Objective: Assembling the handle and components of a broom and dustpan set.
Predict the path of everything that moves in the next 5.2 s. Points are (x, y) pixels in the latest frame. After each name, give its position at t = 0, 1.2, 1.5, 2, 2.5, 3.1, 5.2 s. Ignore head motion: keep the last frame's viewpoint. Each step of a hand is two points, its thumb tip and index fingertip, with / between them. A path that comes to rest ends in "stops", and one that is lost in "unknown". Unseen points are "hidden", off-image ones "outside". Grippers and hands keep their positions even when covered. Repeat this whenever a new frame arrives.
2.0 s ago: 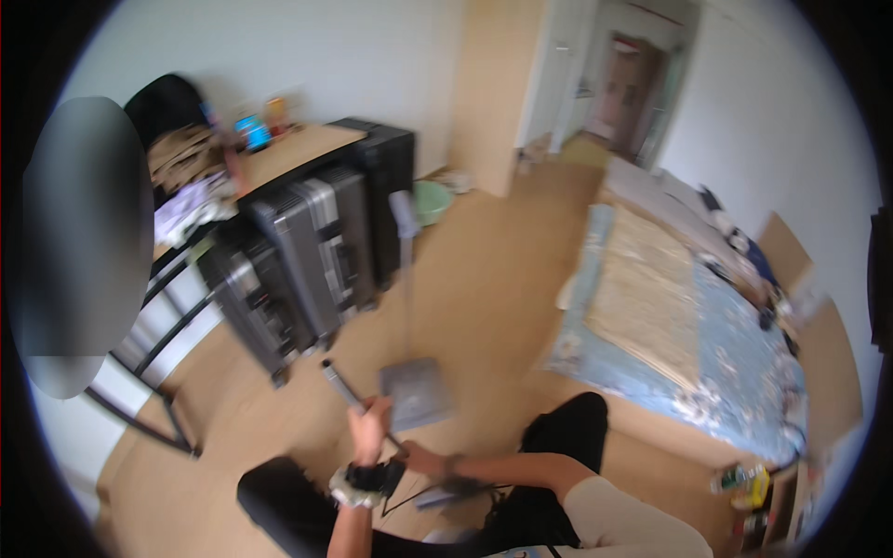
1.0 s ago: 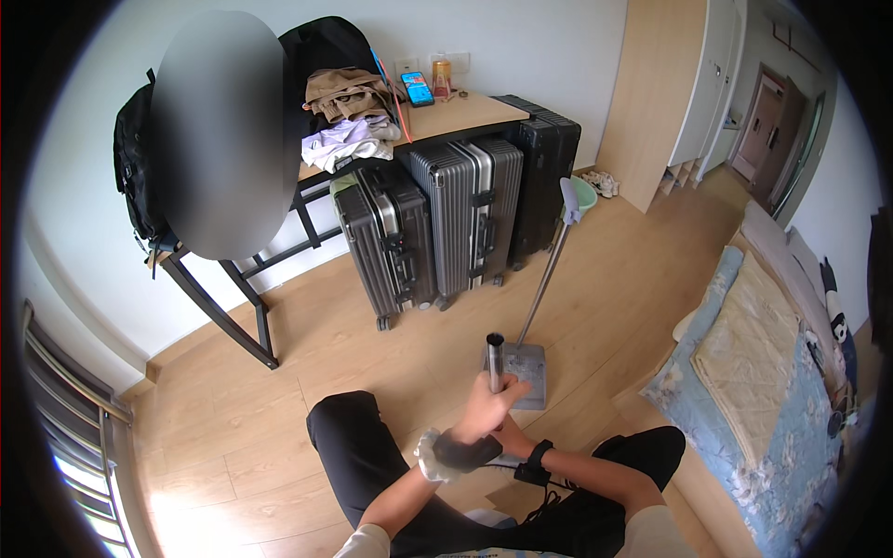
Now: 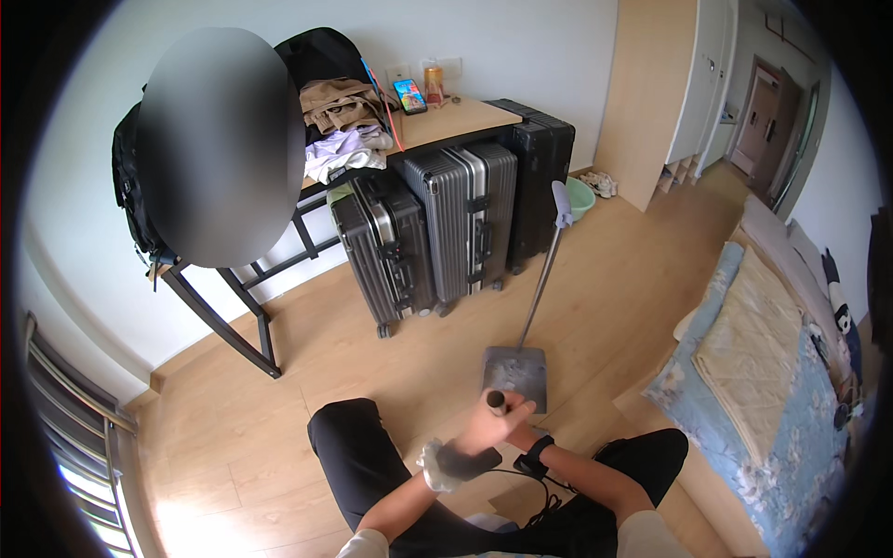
broom with metal handle: (500, 412) (479, 399) (477, 408) (518, 420) (577, 404) (588, 400) (613, 411)
left hand: (529, 400)/(511, 415) (503, 388)/(489, 402) (504, 395)/(482, 407) (535, 439)/(542, 415) (522, 433)/(529, 418) (543, 460)/(552, 431) (721, 552)/(767, 480)
right hand: (488, 413)/(493, 419) (479, 420)/(487, 426) (471, 429)/(482, 439) (496, 424)/(499, 424) (558, 401)/(568, 416) (601, 368)/(612, 387) (639, 377)/(645, 394)

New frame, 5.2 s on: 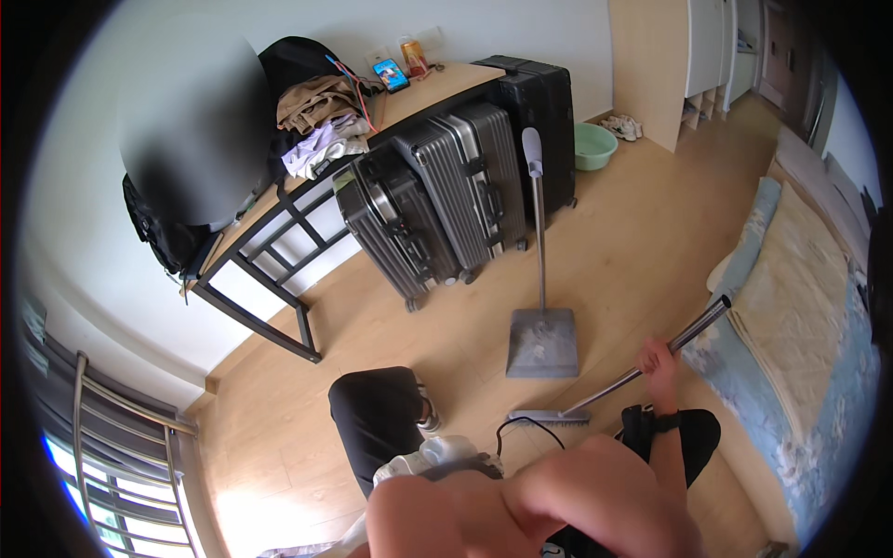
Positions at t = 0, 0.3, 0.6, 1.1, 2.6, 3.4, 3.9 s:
broom with metal handle: (624, 379) (630, 382) (626, 381) (628, 383) (616, 382) (606, 392) (600, 403)
left hand: outside outside outside outside outside (421, 397)/(441, 374) (596, 420)/(594, 413)
right hand: (653, 340)/(661, 360) (653, 340)/(661, 359) (650, 341)/(658, 359) (647, 339)/(654, 359) (638, 343)/(649, 364) (615, 366)/(626, 383) (615, 362)/(628, 385)

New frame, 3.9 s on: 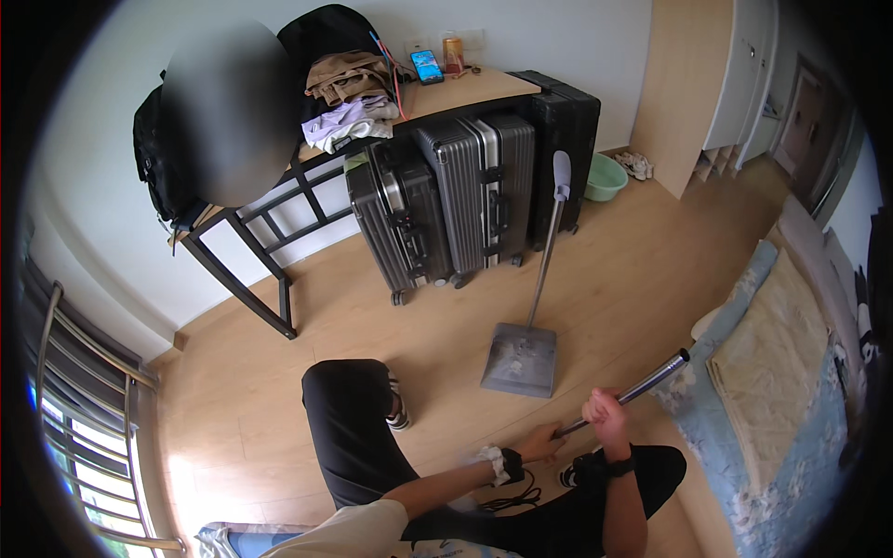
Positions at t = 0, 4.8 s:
broom with metal handle: (575, 425) (552, 395)
left hand: (567, 441)/(565, 435) (550, 407)/(540, 413)

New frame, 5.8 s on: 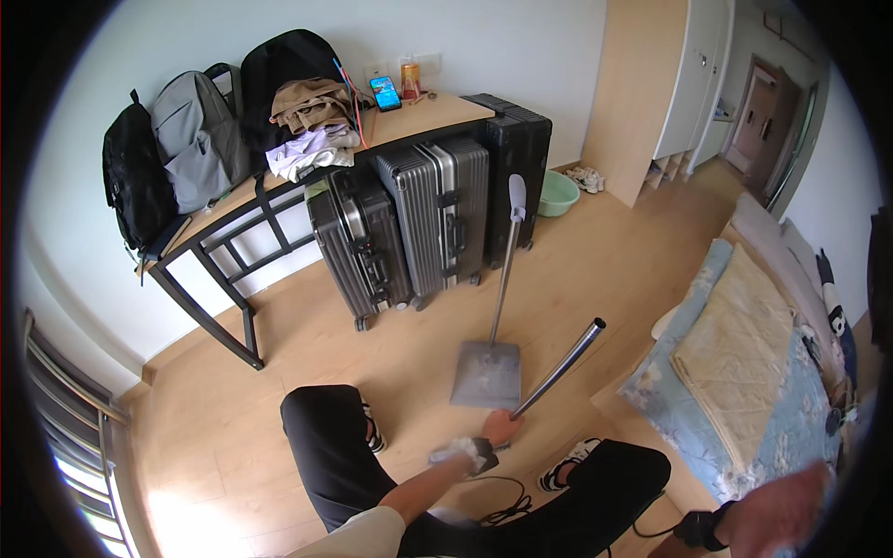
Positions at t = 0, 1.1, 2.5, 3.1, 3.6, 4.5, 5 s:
broom with metal handle: (522, 409) (520, 414) (542, 419) (540, 424) (545, 412) (549, 431) (552, 434)
left hand: (521, 418)/(512, 424) (515, 428)/(503, 435) (532, 425)/(524, 429) (529, 430)/(522, 435) (534, 419)/(527, 425) (537, 445)/(531, 455) (541, 445)/(535, 455)
right hand: (778, 511)/(792, 482) (530, 379)/(542, 393) (602, 366)/(616, 390) (602, 361)/(618, 390) (612, 354)/(625, 383) (610, 339)/(626, 365) (628, 350)/(644, 378)

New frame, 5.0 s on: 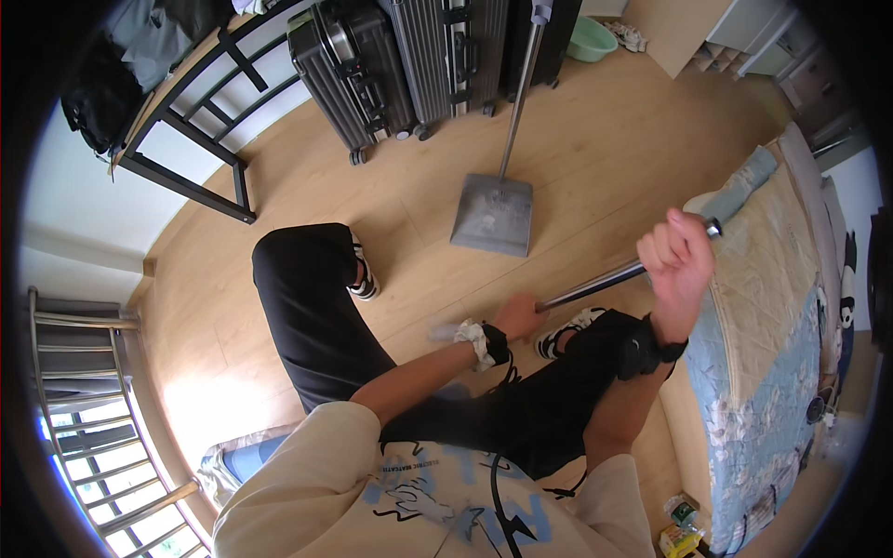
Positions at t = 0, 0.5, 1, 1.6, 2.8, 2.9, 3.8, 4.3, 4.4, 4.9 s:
broom with metal handle: (561, 299) (558, 276) (562, 274) (556, 276) (549, 295) (548, 298) (555, 273) (550, 284) (553, 266) (547, 283)
left hand: (546, 307)/(539, 318) (542, 283)/(535, 283) (549, 281)/(539, 291) (537, 285)/(528, 294) (535, 306)/(528, 310) (536, 307)/(528, 312) (545, 279)/(536, 291) (537, 293)/(527, 302) (541, 276)/(531, 284) (536, 311)/(529, 284)
right hand: (676, 212)/(688, 258) (683, 213)/(688, 259) (678, 216)/(682, 262) (667, 205)/(672, 249) (658, 205)/(668, 246) (653, 203)/(664, 244) (651, 201)/(661, 242) (649, 191)/(659, 231) stops

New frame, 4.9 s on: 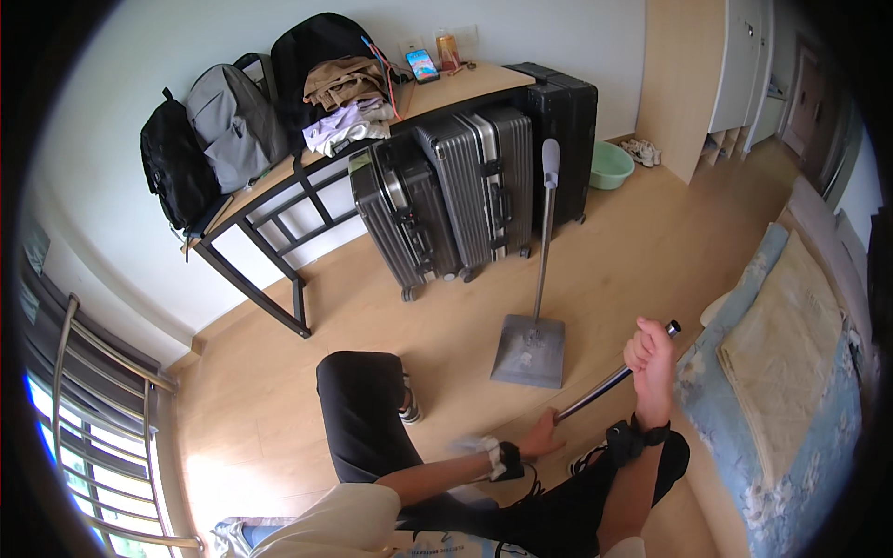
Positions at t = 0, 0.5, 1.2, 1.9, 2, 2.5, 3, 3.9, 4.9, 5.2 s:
broom with metal handle: (571, 410) (569, 417) (571, 411) (575, 390) (574, 398) (578, 404) (569, 403) (599, 393) (583, 413) (589, 383)
left hand: (564, 435)/(559, 411) (568, 444)/(557, 412) (566, 438)/(560, 411) (567, 416)/(561, 394) (565, 423)/(559, 400) (567, 425)/(565, 404) (540, 413)/(528, 415) (617, 359)/(622, 318) (591, 435)/(587, 413) (596, 394)/(588, 389)
right hand: (648, 318)/(659, 351) (651, 321)/(660, 355) (635, 324)/(646, 352) (650, 314)/(658, 347) (654, 321)/(663, 354) (659, 321)/(667, 351) (663, 324)/(671, 362) (635, 332)/(625, 344) (643, 339)/(659, 373) (649, 336)/(660, 374)

